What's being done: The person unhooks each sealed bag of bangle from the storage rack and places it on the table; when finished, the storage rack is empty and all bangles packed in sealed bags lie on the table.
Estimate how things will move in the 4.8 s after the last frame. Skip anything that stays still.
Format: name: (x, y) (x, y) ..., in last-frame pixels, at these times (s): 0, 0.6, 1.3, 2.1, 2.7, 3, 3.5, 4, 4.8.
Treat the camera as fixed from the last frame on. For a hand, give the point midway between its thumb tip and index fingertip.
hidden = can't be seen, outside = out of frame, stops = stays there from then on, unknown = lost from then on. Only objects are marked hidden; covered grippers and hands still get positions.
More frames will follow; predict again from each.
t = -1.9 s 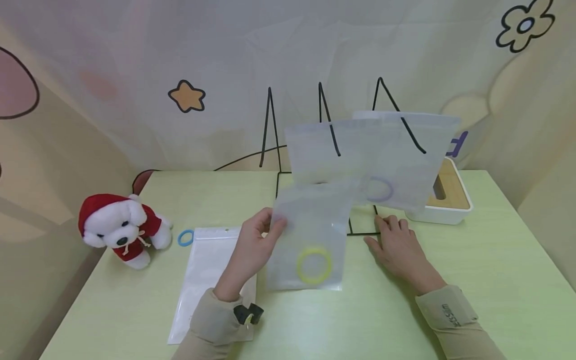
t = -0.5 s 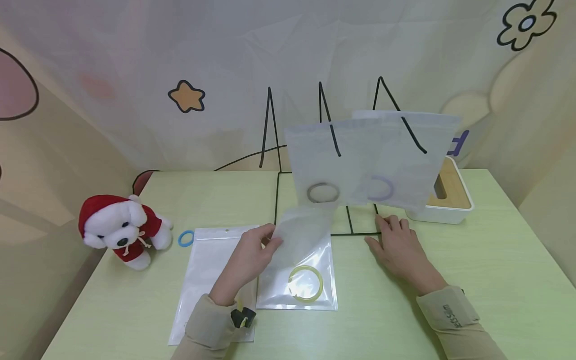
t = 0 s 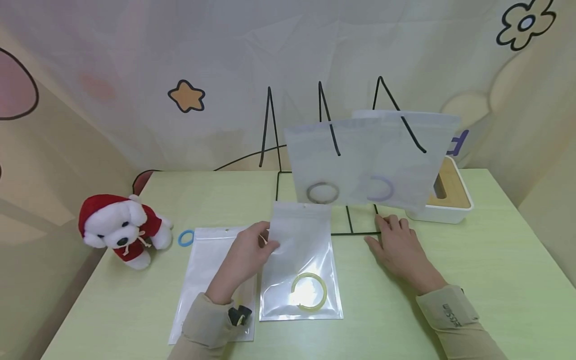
clear zip bag with yellow bangle: (301, 262) (300, 262) (301, 271) (296, 282) (293, 299) stops
left hand: (281, 234) (283, 232) (285, 257) (278, 276) (276, 285) (273, 294) (274, 287) (276, 264) (286, 197)

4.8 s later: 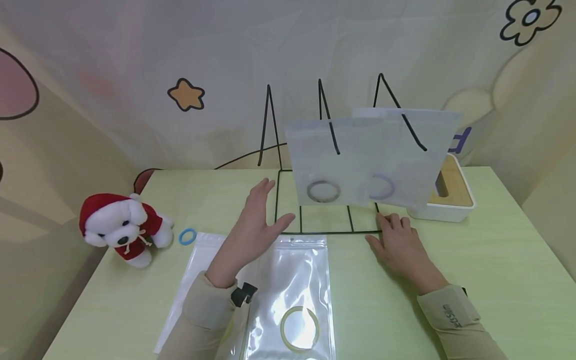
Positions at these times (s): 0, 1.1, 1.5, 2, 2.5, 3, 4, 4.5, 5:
clear zip bag with dark gray bangle: (327, 161) (327, 161) (327, 161) (326, 165) (326, 169) (325, 172) (325, 180) (325, 184) (324, 189)
left hand: (286, 196) (298, 169) (299, 166) (304, 171) (308, 178) (308, 178) (307, 182) (307, 184) (305, 187)

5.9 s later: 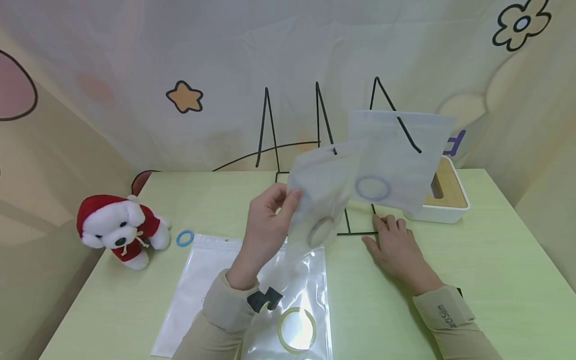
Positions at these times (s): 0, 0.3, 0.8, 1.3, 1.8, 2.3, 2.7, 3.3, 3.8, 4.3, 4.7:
clear zip bag with dark gray bangle: (320, 201) (319, 206) (326, 215) (323, 221) (329, 248) (320, 248) (321, 256) (319, 275) (332, 282) (353, 298) (359, 299)
left hand: (303, 196) (302, 198) (302, 202) (298, 207) (298, 221) (294, 223) (295, 228) (310, 241) (314, 251) (327, 283) (332, 283)

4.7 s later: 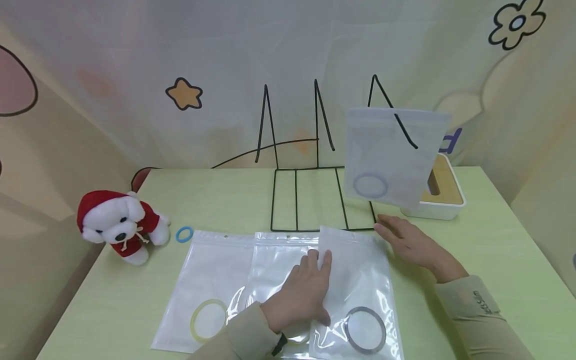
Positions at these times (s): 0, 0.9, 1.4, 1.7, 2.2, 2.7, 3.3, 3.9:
left hand: (329, 278) (338, 282) (337, 296) (336, 297) (335, 298) (328, 255) (288, 203) (287, 209)

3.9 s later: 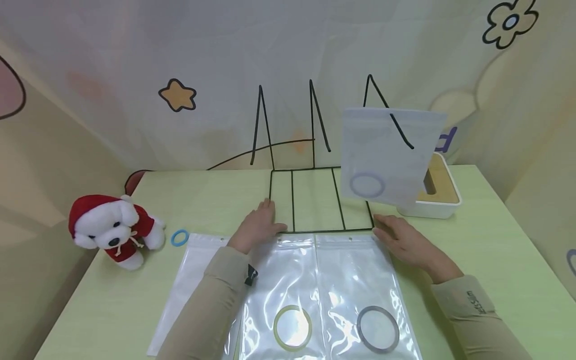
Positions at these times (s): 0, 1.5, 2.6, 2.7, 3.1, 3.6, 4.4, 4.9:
right hand: (372, 220) (373, 212) (421, 160) (425, 159) (432, 152) (428, 150) (426, 152) (423, 144)

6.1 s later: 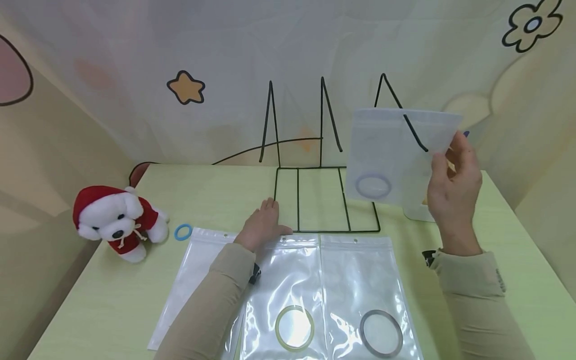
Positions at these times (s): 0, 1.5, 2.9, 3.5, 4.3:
clear zip bag with purple bangle: (400, 158) (399, 162) (398, 159) (414, 178) (429, 201)
right hand: (435, 141) (435, 147) (427, 147) (449, 147) (472, 164)

